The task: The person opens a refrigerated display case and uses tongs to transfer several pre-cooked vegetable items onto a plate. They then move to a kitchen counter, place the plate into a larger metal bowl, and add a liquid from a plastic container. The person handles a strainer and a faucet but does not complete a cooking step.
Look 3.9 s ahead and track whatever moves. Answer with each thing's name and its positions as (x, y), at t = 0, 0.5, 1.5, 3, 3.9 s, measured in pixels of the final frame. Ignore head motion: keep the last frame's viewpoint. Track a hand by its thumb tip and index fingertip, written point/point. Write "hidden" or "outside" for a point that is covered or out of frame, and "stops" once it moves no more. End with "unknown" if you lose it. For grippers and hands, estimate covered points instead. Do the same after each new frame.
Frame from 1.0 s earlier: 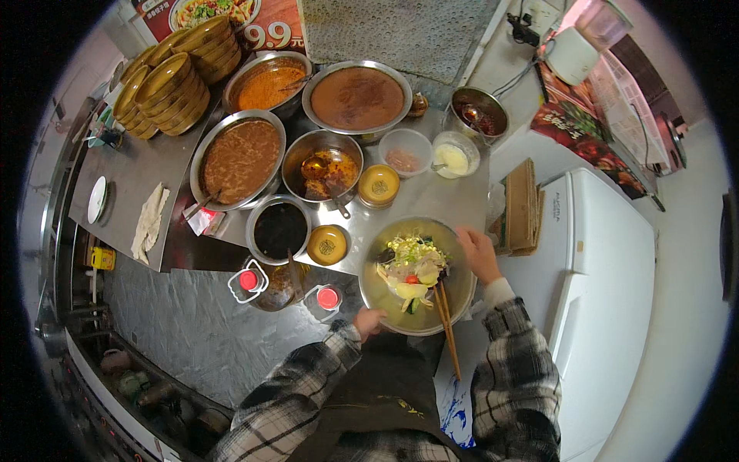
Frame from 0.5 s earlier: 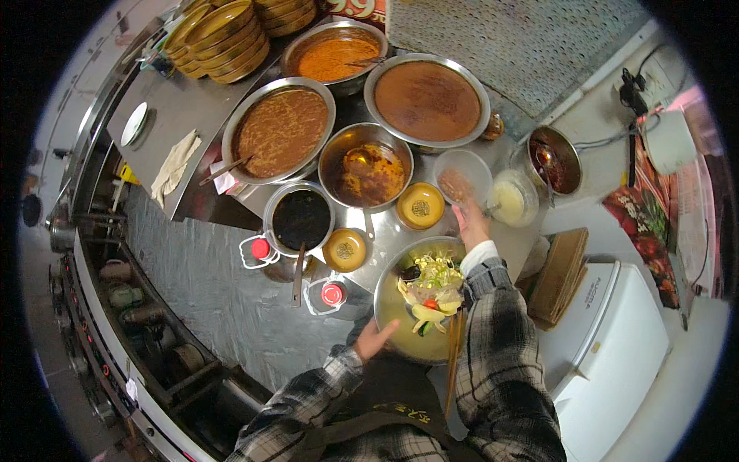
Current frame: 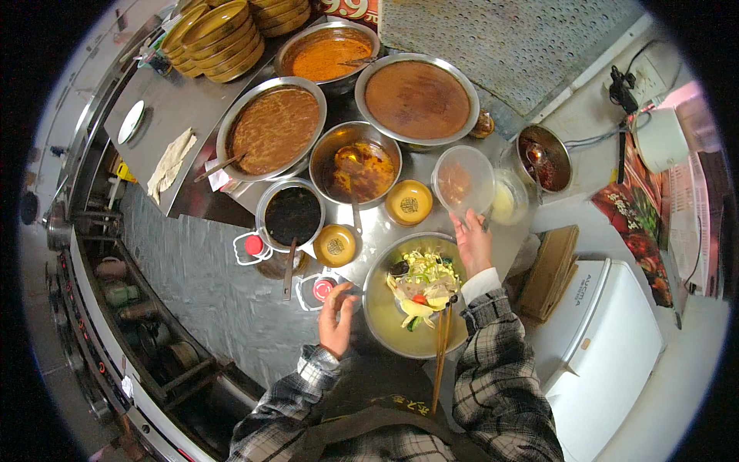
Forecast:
clear lidded plastic container: (462, 182) (453, 230) (356, 397) (390, 367) (407, 348)
left hand: (349, 302)/(346, 286) (363, 292)/(368, 266) (341, 377)/(367, 365) (360, 347)/(388, 352) (375, 336)/(405, 338)
right hand: (471, 212)/(472, 212) (465, 268)/(459, 262) (393, 382)/(393, 368) (413, 343)/(420, 336) (420, 324)/(427, 319)

